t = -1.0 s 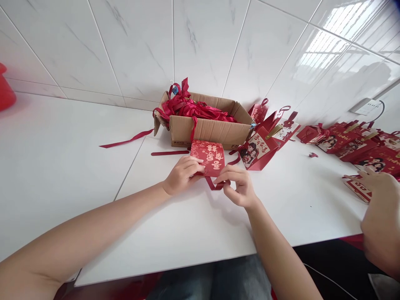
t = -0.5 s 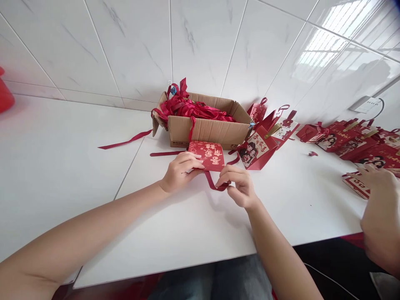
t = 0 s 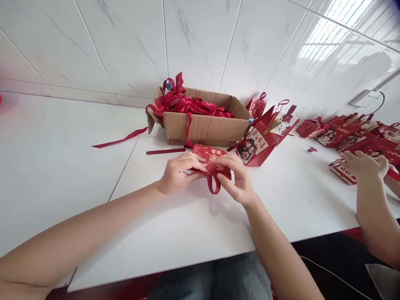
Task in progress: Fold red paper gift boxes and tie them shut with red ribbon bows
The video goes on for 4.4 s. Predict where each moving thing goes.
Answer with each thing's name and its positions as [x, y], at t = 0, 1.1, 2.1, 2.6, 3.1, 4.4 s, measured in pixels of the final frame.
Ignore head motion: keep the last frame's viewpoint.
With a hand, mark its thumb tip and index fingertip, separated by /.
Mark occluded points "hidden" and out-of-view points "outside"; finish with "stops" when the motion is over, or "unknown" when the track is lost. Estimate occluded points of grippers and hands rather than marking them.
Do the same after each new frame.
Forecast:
red gift box with gold characters: [210, 160] [210, 159] [206, 161] [223, 161] [219, 164] [208, 154]
left hand: [208, 175]/[207, 173] [207, 172]/[205, 171] [206, 184]/[205, 180] [203, 171]/[189, 140] [199, 166]/[201, 151] [189, 156]/[183, 143]
right hand: [219, 174]/[213, 167] [216, 178]/[213, 174] [210, 180]/[204, 171] [235, 154]/[237, 150] [234, 151]/[232, 149] [212, 171]/[217, 159]

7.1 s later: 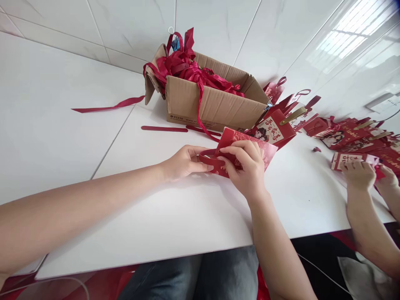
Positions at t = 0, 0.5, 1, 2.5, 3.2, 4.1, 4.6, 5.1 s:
red gift box with gold characters: [241, 152] [242, 153] [244, 155] [213, 181] [220, 174] [220, 176] stops
short red ribbon loop: [209, 156] [210, 158] [210, 159] [216, 154] [223, 145] [223, 144] [221, 154] [224, 148]
left hand: [216, 169]/[222, 159] [216, 172]/[221, 163] [217, 169]/[221, 164] [220, 143]/[215, 160] [215, 154]/[213, 148] [228, 151]/[223, 152] [223, 152]/[220, 161] [232, 153]/[207, 159]
right hand: [223, 155]/[221, 151] [225, 152]/[222, 156] [224, 152]/[220, 155] [228, 161]/[223, 151] [235, 155]/[229, 151] [232, 159]/[228, 156] stops

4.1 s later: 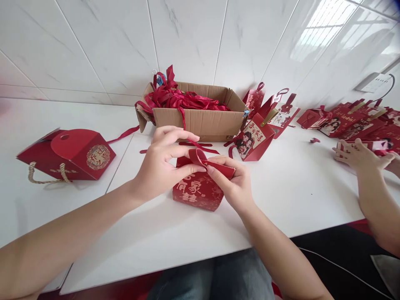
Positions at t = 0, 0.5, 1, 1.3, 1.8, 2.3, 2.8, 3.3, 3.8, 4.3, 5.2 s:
short red ribbon loop: [198, 157] [198, 165] [199, 161] [206, 153] [208, 153] [206, 152] [204, 157] stops
left hand: [203, 163]/[200, 164] [200, 164]/[198, 171] [204, 164]/[186, 172] [202, 164]/[202, 163] [201, 166]/[202, 164] [200, 167]/[201, 165] [202, 170]/[204, 168] [202, 170]/[204, 165] [200, 170]/[203, 166] [200, 170]/[204, 166] [199, 170]/[196, 157]

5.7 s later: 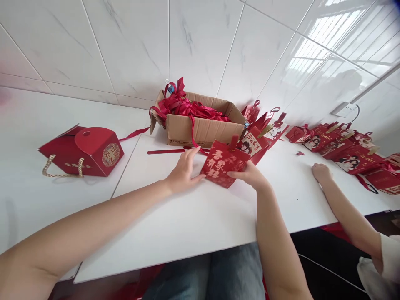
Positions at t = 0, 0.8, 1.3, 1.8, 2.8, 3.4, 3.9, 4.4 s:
red gift box with gold characters: [224, 164] [257, 148] stops
red box with gold rope handle: [84, 152] [84, 152] [95, 152] [149, 167] [173, 179] [181, 177] stops
long red satin ribbon: [193, 136] [193, 136] [193, 136] [193, 136] [240, 208] [228, 208] [225, 207] [225, 206]
short red ribbon loop: [234, 142] [268, 124] [266, 124] [266, 124] hidden hidden hidden hidden
left hand: [206, 176]/[201, 149] [168, 168]/[165, 147] [113, 150]/[71, 130] [150, 181]/[144, 147] [171, 195]/[170, 161] [175, 194]/[167, 159] [180, 196]/[168, 164] [183, 203]/[164, 166]
right hand: [229, 173]/[228, 159] [252, 154]/[267, 152] [219, 162]/[223, 149] [212, 166]/[214, 154] [273, 161]/[258, 170] [227, 183]/[215, 183] stops

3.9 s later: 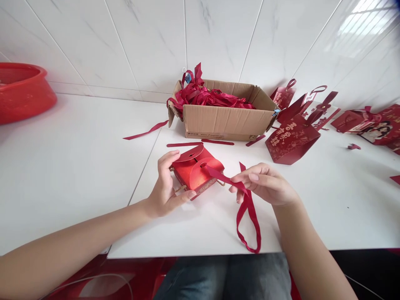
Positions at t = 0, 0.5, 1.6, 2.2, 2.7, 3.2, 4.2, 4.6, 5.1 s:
red box with gold rope handle: [197, 170] [197, 170] [203, 180] [204, 185] [203, 183] [204, 182] [216, 210] stops
long red satin ribbon: [246, 208] [245, 207] [235, 223] [236, 227] [232, 227] [267, 195] [230, 206] [231, 209] [229, 209]
left hand: [195, 191]/[182, 156] [199, 197]/[178, 158] [204, 208]/[187, 170] [201, 211]/[190, 171] [202, 210]/[192, 170] [201, 211]/[190, 181] [214, 256]/[213, 182] stops
right hand: [249, 177]/[234, 180] [248, 177]/[231, 180] [221, 183]/[222, 175] [227, 195]/[227, 188] [233, 202]/[226, 192] [283, 191]/[269, 179] [223, 180]/[239, 181] [223, 180]/[236, 178] [224, 182]/[233, 182]

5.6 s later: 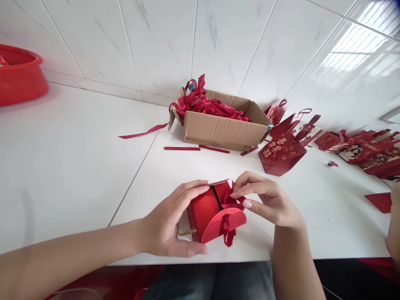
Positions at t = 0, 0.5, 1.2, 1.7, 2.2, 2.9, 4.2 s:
red box with gold rope handle: [214, 212] [214, 211] [214, 211] [217, 217] [219, 233] [217, 228] [216, 231]
long red satin ribbon: [231, 208] [231, 209] [239, 188] [244, 215] [244, 224] [238, 220] [233, 219]
left hand: [204, 257]/[210, 189] [203, 253]/[209, 188] [204, 251]/[209, 187] [207, 274]/[215, 188] outside/[221, 201] [206, 286]/[217, 193] [206, 293]/[219, 196]
right hand: [242, 203]/[231, 198] [241, 212]/[239, 213] [301, 159]/[285, 146] [237, 200]/[259, 235] [234, 210]/[261, 251] [229, 196]/[232, 217] [222, 197]/[236, 216]

